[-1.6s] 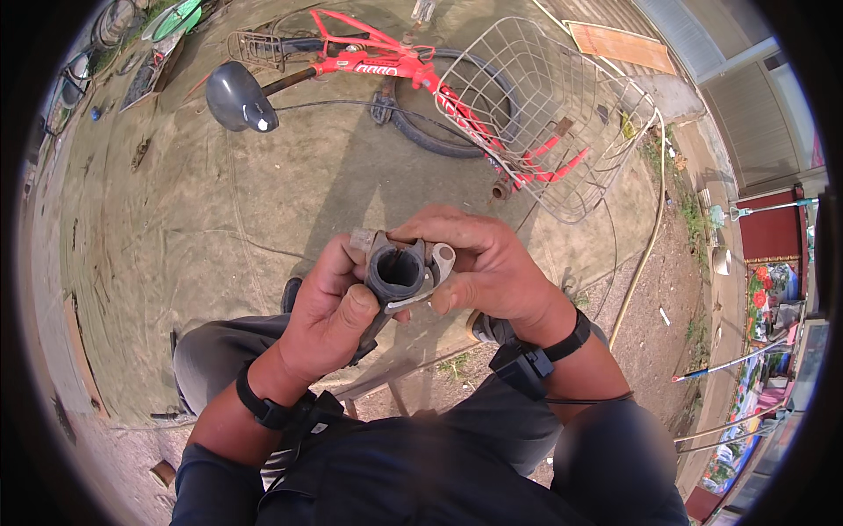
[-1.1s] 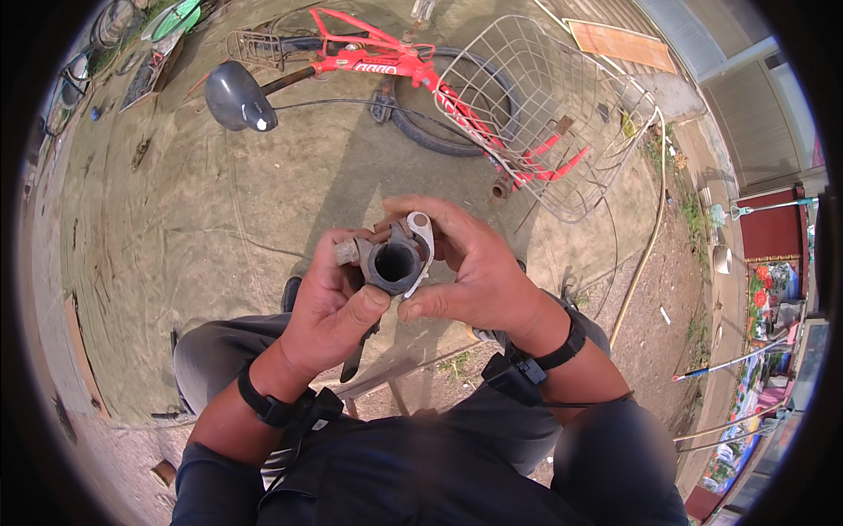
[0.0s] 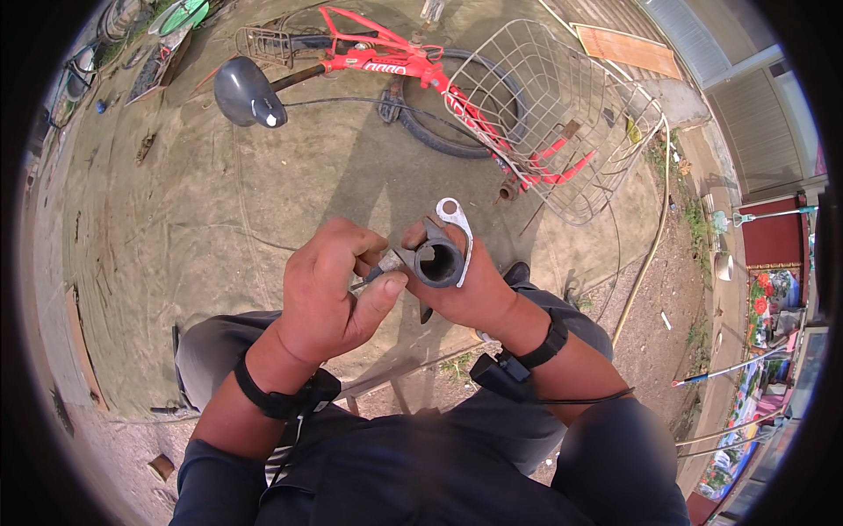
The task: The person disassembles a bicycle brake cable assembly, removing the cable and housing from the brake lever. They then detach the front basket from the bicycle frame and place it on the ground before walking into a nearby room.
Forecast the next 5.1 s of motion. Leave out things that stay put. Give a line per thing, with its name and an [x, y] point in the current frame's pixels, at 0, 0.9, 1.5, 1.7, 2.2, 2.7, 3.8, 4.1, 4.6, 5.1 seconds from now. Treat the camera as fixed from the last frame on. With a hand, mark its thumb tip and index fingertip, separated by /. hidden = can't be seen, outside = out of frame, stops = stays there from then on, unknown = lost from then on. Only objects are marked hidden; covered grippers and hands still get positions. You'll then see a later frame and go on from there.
dark handlebar stem tube with quick-release clamp: [436, 264] [431, 278] [437, 296] [437, 304] [456, 304] [445, 300] [404, 261] [397, 274] [372, 275] [370, 276]
left hand: [408, 281]/[379, 247] [391, 281]/[387, 257] [378, 268]/[399, 298] [387, 278]/[397, 306] [393, 281]/[406, 303] [397, 282]/[402, 309] [402, 289]/[385, 231] [375, 277]/[388, 236] [328, 235]/[378, 231] [327, 239]/[377, 234]
right hand: [399, 280]/[399, 244] [456, 277]/[406, 250] [490, 281]/[408, 262] [486, 309]/[416, 272] [495, 305]/[427, 275] [492, 287]/[421, 269] [397, 312]/[417, 193] [400, 312]/[417, 208] [452, 275]/[413, 228] [440, 254]/[409, 230]

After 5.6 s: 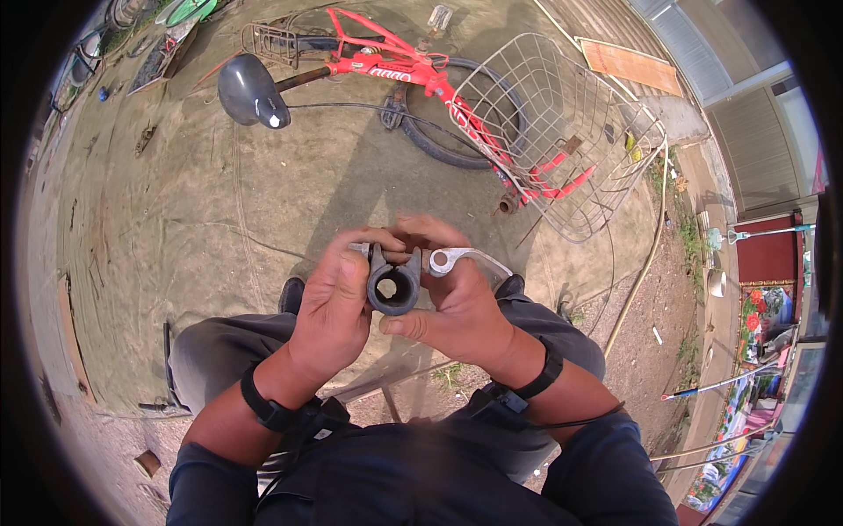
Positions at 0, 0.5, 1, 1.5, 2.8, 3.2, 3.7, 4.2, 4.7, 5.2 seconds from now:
dark handlebar stem tube with quick-release clamp: [391, 289] [398, 298] [399, 292] [412, 301] [357, 307] [351, 302] [425, 305] [531, 325] [601, 343] [587, 350]
left hand: [347, 255]/[395, 244] [400, 287]/[396, 263] [392, 289]/[381, 273] [387, 295]/[380, 287] [407, 296]/[390, 263] [409, 300]/[391, 255] [433, 314]/[435, 258] [439, 327]/[432, 287] [448, 311]/[421, 257] [447, 299]/[416, 246]
right hand: [387, 330]/[396, 244] [437, 349]/[420, 242] [445, 345]/[426, 240] [437, 359]/[421, 260] [451, 341]/[436, 248] [447, 332]/[436, 242] [496, 291]/[443, 203] [557, 218]/[423, 204] [520, 226]/[414, 218] [484, 213]/[424, 221]

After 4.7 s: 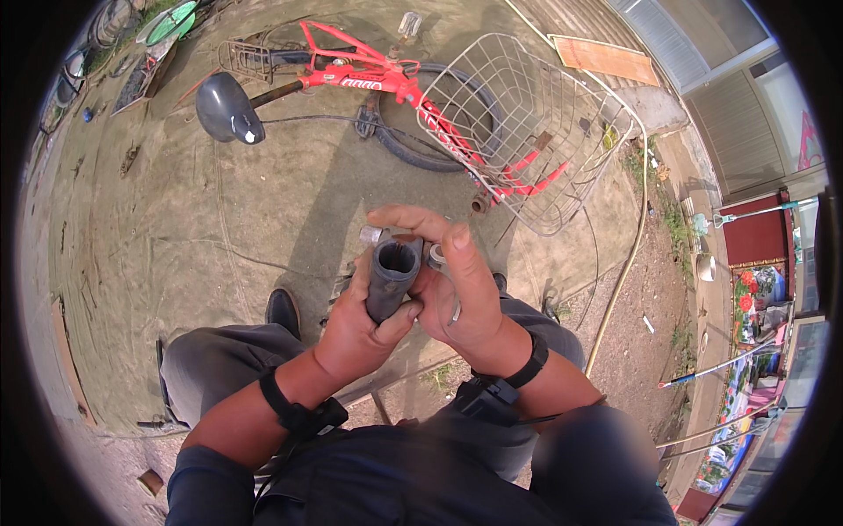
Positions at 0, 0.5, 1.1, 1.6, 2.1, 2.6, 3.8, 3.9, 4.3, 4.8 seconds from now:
dark handlebar stem tube with quick-release clamp: [389, 284] [397, 283] [315, 292] [331, 267] [165, 165] [216, 275] [305, 187] stops
wire bicycle basket: [529, 131] [529, 131] [529, 131] [529, 131] [529, 131] [529, 131] [523, 158] stops
left hand: [417, 309]/[389, 259] [417, 298]/[385, 248] [423, 291]/[407, 260] [427, 304]/[402, 270] [186, 188]/[186, 195] [214, 282]/[212, 291] [473, 217]/[458, 204] [474, 216]/[458, 206] [465, 200]/[463, 223] [475, 199]/[467, 212]
right hand: [468, 219]/[372, 220] [437, 210]/[383, 222] [410, 251]/[381, 194] [450, 174]/[431, 154] [537, 150]/[535, 136] [637, 168]/[646, 173] [584, 163]/[599, 168] stops

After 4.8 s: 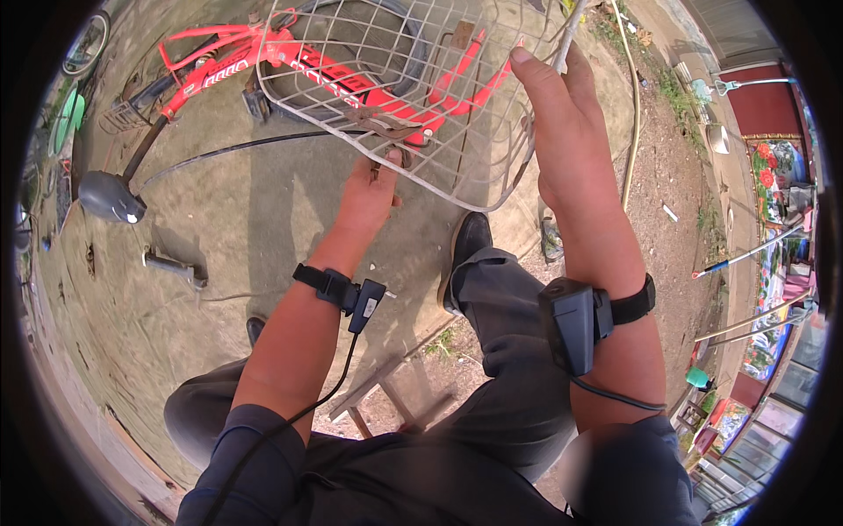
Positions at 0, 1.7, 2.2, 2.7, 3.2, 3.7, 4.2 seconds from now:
rusty headset lock nut: [394, 159] [394, 159] [394, 159] [390, 162] [376, 167] [376, 164] [378, 229]
left hand: [392, 150]/[394, 167] [392, 152]/[392, 172] [386, 152]/[398, 173] [380, 156]/[399, 180] [405, 161]/[391, 162] [407, 161]/[390, 160] [397, 231]/[377, 221]
right hand: [519, 55]/[557, 51] [523, 53]/[557, 46] [523, 52]/[557, 50] [524, 50]/[557, 48] [525, 48]/[537, 44] stops

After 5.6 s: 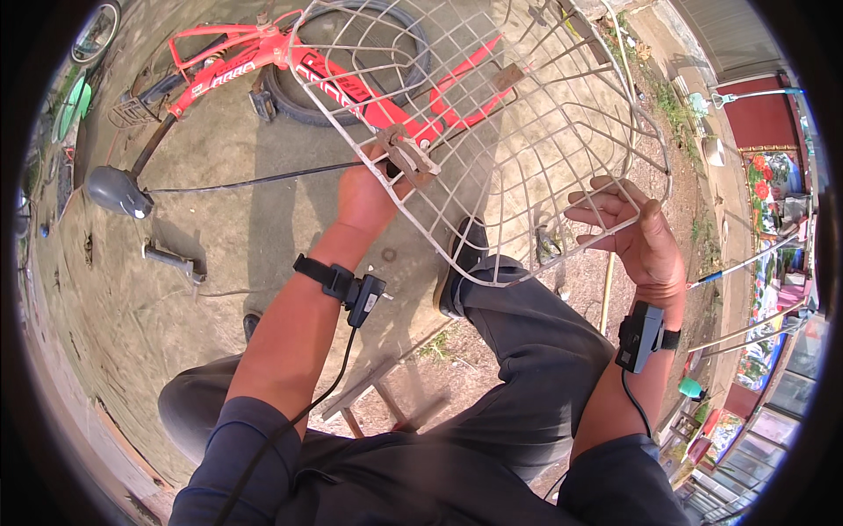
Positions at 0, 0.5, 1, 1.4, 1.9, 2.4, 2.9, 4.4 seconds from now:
wire bicycle basket: [487, 131] [519, 139] [542, 159] [540, 177] [541, 179] [529, 185] [536, 185] [544, 185]
left hand: [421, 173]/[400, 134] [412, 178]/[412, 158] [417, 182]/[410, 152] [401, 151]/[406, 153] [401, 147]/[409, 155] [400, 148]/[406, 159] [390, 155]/[402, 162] [390, 156]/[409, 164]
right hand: [653, 203]/[595, 180] [610, 190]/[608, 180] [592, 225]/[587, 217] [581, 241]/[577, 234] [574, 244]/[570, 240] [578, 234]/[571, 222] [587, 233]/[579, 219] [607, 242]/[599, 238]

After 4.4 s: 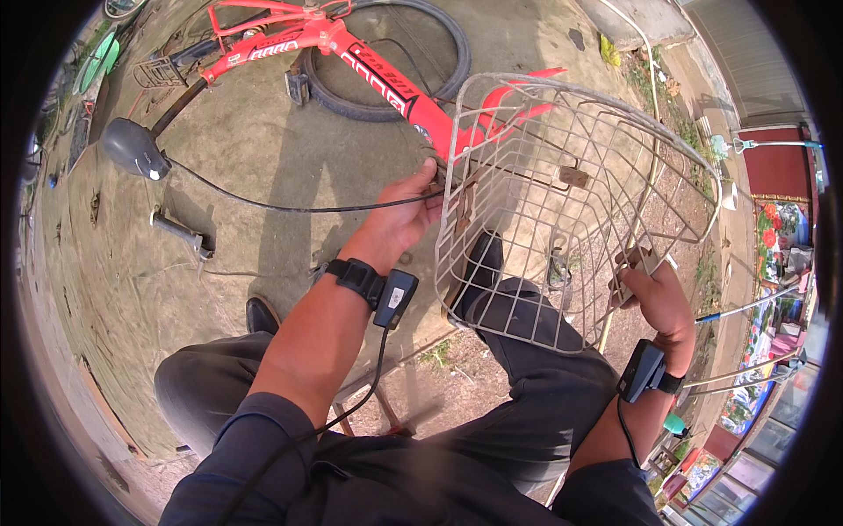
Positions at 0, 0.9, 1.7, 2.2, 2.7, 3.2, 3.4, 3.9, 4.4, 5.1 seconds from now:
wire bicycle basket: [573, 210] [569, 220] [592, 212] [633, 228] [699, 243] [751, 260] [749, 275] [808, 267] [769, 201] [285, 248]
black brake cable: [316, 210] [311, 225] [299, 332] hidden hidden hidden [704, 382] [347, 326] [346, 280] [324, 399]
left hand: [427, 159]/[443, 169] [280, 179]/[314, 160] [179, 266]/[190, 257] [131, 486]/[124, 384] unknown
right hand: [625, 273]/[618, 268] [634, 272]/[623, 272] [651, 255]/[639, 259] [700, 291]/[678, 286] [756, 331]/[735, 329] [781, 359]/[763, 363] [783, 368]/[764, 366] [799, 375]/[790, 357] [764, 338]/[736, 318] [520, 330]/[485, 311]

